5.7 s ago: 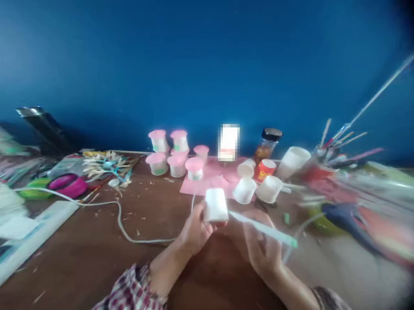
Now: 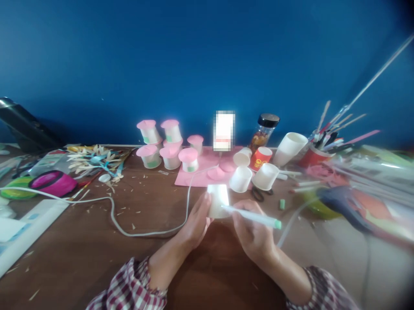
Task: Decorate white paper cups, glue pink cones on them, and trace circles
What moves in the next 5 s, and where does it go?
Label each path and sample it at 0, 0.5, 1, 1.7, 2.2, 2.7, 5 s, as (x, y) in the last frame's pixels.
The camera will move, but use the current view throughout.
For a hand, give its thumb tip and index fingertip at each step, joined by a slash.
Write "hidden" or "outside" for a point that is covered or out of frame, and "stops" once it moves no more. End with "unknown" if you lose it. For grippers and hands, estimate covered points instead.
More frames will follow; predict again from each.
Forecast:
right hand: (235, 214)/(234, 211) (234, 213)/(233, 210) (237, 212)/(236, 210) (241, 210)/(239, 209) (242, 209)/(242, 207) (241, 210)/(241, 212) (240, 213)/(237, 213)

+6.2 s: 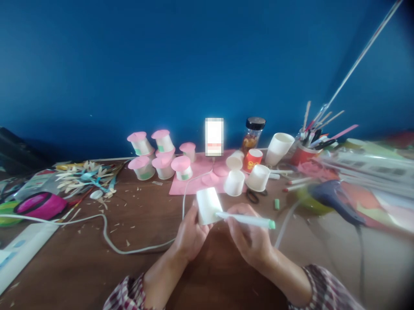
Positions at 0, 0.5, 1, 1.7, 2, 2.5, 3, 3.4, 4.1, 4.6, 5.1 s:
light green marker pen: (245, 220) (244, 219) (243, 222) (242, 221) (242, 221) (247, 215) (246, 216) (247, 215) (246, 216) (249, 211) (248, 212)
right hand: (232, 219)/(229, 218) (230, 218)/(228, 219) (228, 220)/(226, 220) (228, 220)/(227, 221) (229, 220)/(228, 221) (233, 214)/(231, 213) (232, 216)/(230, 217) (233, 213)/(231, 214) (232, 215)/(230, 214) (234, 210)/(233, 210) (235, 212)/(233, 211)

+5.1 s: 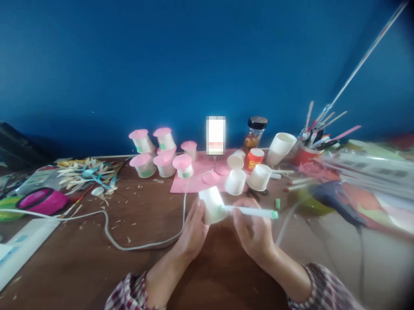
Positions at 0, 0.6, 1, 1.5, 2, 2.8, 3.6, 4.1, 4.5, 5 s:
right hand: (236, 210)/(235, 209) (235, 212)/(234, 211) (232, 215)/(232, 216) (232, 216)/(231, 216) (233, 215)/(232, 214) (232, 216)/(231, 216) (231, 217)/(231, 220) (230, 218)/(231, 220) (230, 219)/(230, 222) (233, 215)/(233, 216)

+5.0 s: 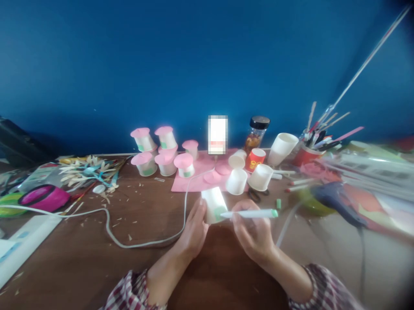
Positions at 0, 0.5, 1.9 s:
left hand: (206, 197)/(214, 199) (202, 198)/(212, 198) (198, 196)/(206, 193)

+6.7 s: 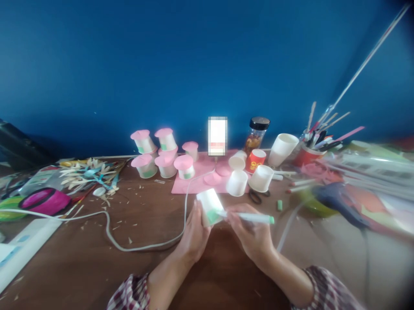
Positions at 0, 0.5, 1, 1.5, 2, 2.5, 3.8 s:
right hand: (229, 215)/(228, 215) (232, 211)/(231, 212) (230, 217)/(228, 219) (229, 219)/(226, 221) stops

